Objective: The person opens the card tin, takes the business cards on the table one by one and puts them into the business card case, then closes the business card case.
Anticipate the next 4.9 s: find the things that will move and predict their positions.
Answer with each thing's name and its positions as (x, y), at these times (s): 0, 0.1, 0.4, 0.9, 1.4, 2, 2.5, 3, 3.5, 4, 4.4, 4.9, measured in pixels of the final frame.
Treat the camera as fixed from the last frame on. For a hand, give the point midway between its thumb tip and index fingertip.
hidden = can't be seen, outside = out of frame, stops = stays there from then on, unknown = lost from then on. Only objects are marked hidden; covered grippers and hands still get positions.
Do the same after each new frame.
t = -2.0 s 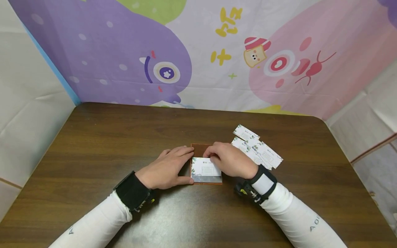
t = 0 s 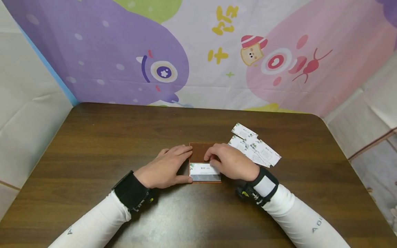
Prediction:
white floral business card: (266, 152) (266, 152) (266, 152) (266, 152) (266, 152) (266, 152) (266, 152) (266, 152) (267, 151) (267, 151) (267, 150) (260, 145)
right hand: (206, 158) (207, 158) (213, 156) (225, 151) (239, 148) (251, 148) (261, 150) (265, 154) (266, 154) (270, 148) (271, 146) (266, 141)

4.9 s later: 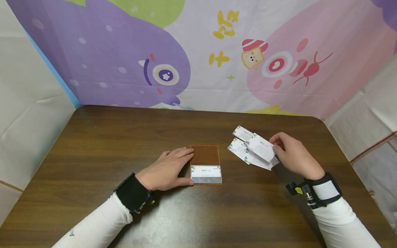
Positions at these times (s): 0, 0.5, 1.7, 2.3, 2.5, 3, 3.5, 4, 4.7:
white floral business card: (261, 147) (251, 144) (225, 147) (213, 153) (210, 155) (206, 163) (206, 168) (206, 170) (206, 172)
right hand: (267, 143) (257, 140) (232, 141) (220, 146) (217, 147) (212, 153) (211, 157) (211, 161) (211, 163)

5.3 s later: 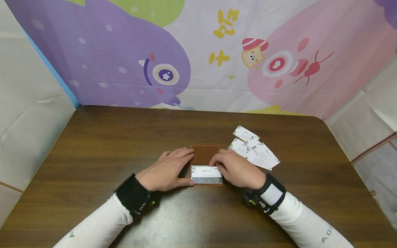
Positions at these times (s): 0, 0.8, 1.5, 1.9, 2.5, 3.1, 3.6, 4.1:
right hand: (211, 164) (223, 156) (242, 152) (252, 153) (261, 154) (263, 157) (264, 156) (266, 153)

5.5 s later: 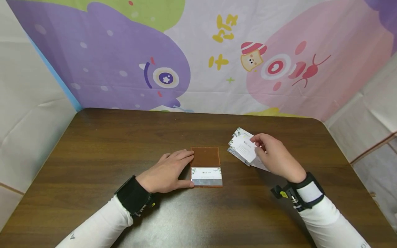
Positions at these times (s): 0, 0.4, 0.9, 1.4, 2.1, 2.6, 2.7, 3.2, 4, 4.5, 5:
white floral business card: (244, 147) (234, 148) (222, 151) (212, 156) (206, 163) (206, 167) (206, 169) (206, 172) stops
right hand: (249, 144) (240, 144) (228, 145) (217, 149) (209, 154) (209, 157) (209, 158) (209, 163) (209, 166) (209, 167) (213, 163)

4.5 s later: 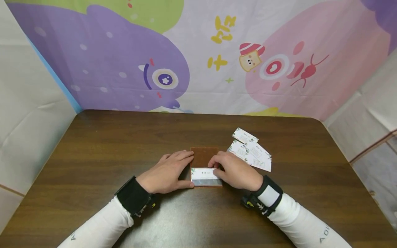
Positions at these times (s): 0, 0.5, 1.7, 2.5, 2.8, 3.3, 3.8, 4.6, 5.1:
white floral business card: (259, 153) (259, 153) (259, 153) (259, 153) (259, 153) (259, 153) (258, 151) (254, 150) (247, 148)
right hand: (209, 167) (213, 163) (237, 152) (250, 149) (252, 150) (254, 151) (255, 150) (256, 145) (251, 142)

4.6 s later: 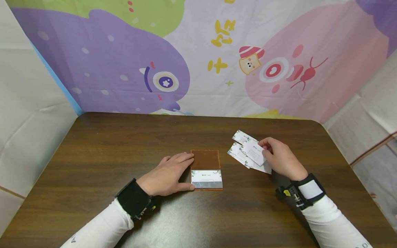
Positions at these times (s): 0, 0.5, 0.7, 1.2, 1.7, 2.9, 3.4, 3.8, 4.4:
white floral business card: (254, 152) (247, 149) (242, 147) (233, 148) (222, 152) (207, 165) (206, 169) (206, 172) (206, 174)
right hand: (256, 147) (251, 144) (248, 143) (238, 143) (227, 146) (210, 154) (209, 157) (209, 161) (209, 164)

